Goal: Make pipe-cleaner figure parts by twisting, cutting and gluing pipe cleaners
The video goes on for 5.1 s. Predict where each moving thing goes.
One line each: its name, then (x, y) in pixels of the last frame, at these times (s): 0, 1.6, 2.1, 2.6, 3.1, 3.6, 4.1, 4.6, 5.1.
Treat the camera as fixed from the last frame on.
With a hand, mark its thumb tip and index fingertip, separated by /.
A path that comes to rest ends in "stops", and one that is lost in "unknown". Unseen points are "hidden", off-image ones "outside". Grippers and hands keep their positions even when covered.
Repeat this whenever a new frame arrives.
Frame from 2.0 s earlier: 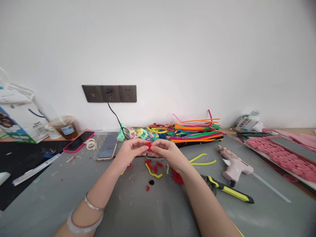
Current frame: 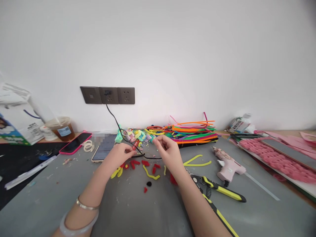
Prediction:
red woven pipe-cleaner body: (173, 180) (170, 169) (161, 165) (162, 156) (155, 149) (151, 149) (147, 145) (149, 146) (158, 153)
black and yellow pliers: (200, 183) hidden hidden hidden (191, 167) (187, 166) stops
long red pipe cleaner: hidden hidden hidden hidden hidden hidden hidden (201, 103) (186, 143)
left hand: (137, 151)/(132, 158) (172, 183)/(171, 161) (162, 172)/(161, 159) (166, 169)/(161, 147) (163, 159)/(154, 142) (152, 155)/(154, 143) (153, 148)/(149, 141) (153, 146)/(149, 143) (160, 157)/(157, 149)

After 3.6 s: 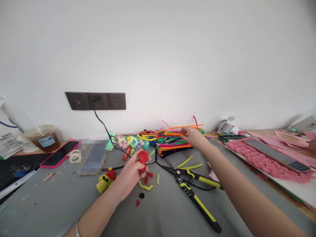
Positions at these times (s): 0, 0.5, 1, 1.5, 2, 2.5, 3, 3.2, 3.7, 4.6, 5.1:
red woven pipe-cleaner body: (143, 159) (139, 155) (141, 155) (150, 163) (145, 159) (146, 161) (145, 159) stops
long red pipe cleaner: hidden hidden (191, 109) (178, 150) (169, 149) (163, 147) (193, 148) (204, 166) (181, 143) (178, 146) (181, 142)
left hand: (145, 164)/(146, 151) (145, 157)/(141, 149) (145, 155)/(141, 151) (152, 166)/(149, 157) (144, 154)/(144, 149) (146, 156)/(145, 153) (145, 154)/(145, 152) (146, 155)/(145, 152) (145, 154)/(144, 151) (147, 158)/(140, 156) (147, 158)/(141, 158)
right hand: (183, 134)/(181, 134) (177, 134)/(176, 136) (189, 115)/(188, 100) (184, 122)/(190, 138) (173, 139)/(175, 143) (167, 140)/(166, 145) (163, 145)/(162, 148) (161, 147)/(156, 151) (163, 147)/(162, 155) (154, 155)/(156, 158) (153, 155)/(156, 158)

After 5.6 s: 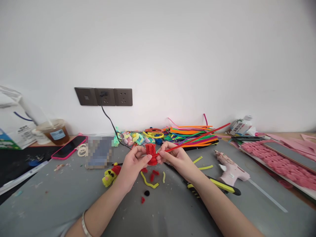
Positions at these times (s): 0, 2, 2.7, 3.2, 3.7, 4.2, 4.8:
red woven pipe-cleaner body: (152, 155) (168, 172) (164, 166) (161, 159) stops
pink hot glue gun: (233, 169) (226, 162) (200, 141) (197, 155) (192, 159) (192, 160) (205, 147)
left hand: (152, 154)/(146, 154) (169, 181)/(166, 164) (160, 162)/(159, 160) (159, 162)/(156, 154) stops
right hand: (159, 151)/(162, 154) (215, 165)/(221, 174) (197, 150)/(199, 156) (201, 162)/(208, 178) (194, 166)/(194, 171) (194, 168)/(195, 172) (205, 156)/(202, 169)

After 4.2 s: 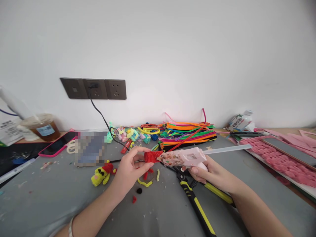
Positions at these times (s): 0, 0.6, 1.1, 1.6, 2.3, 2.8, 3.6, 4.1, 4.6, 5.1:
red woven pipe-cleaner body: (153, 157) (155, 156) (152, 153) (152, 153) (148, 148) (149, 150) (151, 156) (150, 152) (148, 151) (152, 154)
pink hot glue gun: (188, 158) (203, 144) (232, 146) (245, 164) (245, 175) stops
long red pipe cleaner: hidden hidden hidden hidden hidden (229, 84) (181, 201) (178, 205) (175, 203) (175, 206)
left hand: (153, 163)/(150, 154) (153, 161)/(148, 153) (150, 161)/(145, 154) (151, 160)/(145, 154) (145, 154)/(140, 148) (148, 158)/(141, 151) (152, 165)/(142, 157) (149, 161)/(142, 154) (148, 160)/(141, 153) (151, 164)/(143, 157)
right hand: (189, 167)/(191, 169) (202, 154)/(198, 167) (228, 149)/(215, 159) (232, 157)/(240, 185) (192, 134)/(191, 138) (235, 89)/(219, 90) (176, 181)/(171, 189) (170, 165)/(176, 187) (172, 166)/(167, 175) (170, 164)/(165, 172)

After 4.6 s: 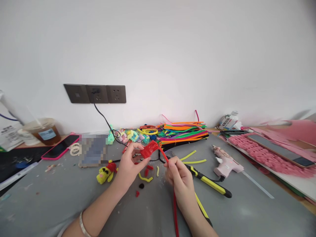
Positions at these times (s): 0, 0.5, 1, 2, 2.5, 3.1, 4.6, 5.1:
red woven pipe-cleaner body: (149, 149) (152, 152) (154, 155) (155, 157) (156, 157) (157, 158) (158, 159) (159, 159)
long red pipe cleaner: (174, 192) (174, 195) (175, 207) (176, 207) (176, 207) (176, 206) (177, 203) (178, 203)
left hand: (149, 157)/(142, 152) (151, 160)/(144, 155) (153, 165)/(146, 159) (154, 168)/(147, 161) (154, 167)/(148, 162) (155, 168)/(149, 162) (154, 169)/(150, 163) (154, 169)/(151, 163)
right hand: (171, 160)/(166, 170) (168, 159)/(165, 167) (161, 166)/(161, 174) (164, 166)/(165, 175) (164, 166)/(166, 175) (164, 164)/(168, 176) (162, 163)/(165, 173) (162, 164)/(168, 175)

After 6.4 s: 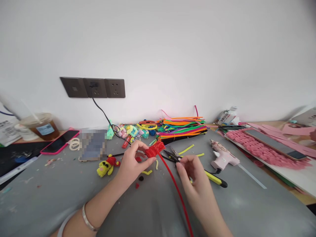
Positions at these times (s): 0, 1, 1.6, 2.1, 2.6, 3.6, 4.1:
red woven pipe-cleaner body: (155, 149) (168, 163) (173, 167) (173, 162) (172, 161) (170, 160) (170, 159)
black and yellow pliers: (180, 160) (216, 165) (208, 169) (202, 172) (198, 169) (196, 168) (195, 169)
long red pipe cleaner: (180, 194) (179, 200) (187, 204) (205, 201) (205, 200) stops
left hand: (155, 158)/(147, 152) (164, 169)/(158, 164) (172, 173)/(167, 168) (175, 169)/(167, 165) (174, 168)/(166, 165) (172, 166)/(165, 163) (171, 166)/(165, 163)
right hand: (179, 163)/(180, 166) (235, 196)/(232, 198) unknown

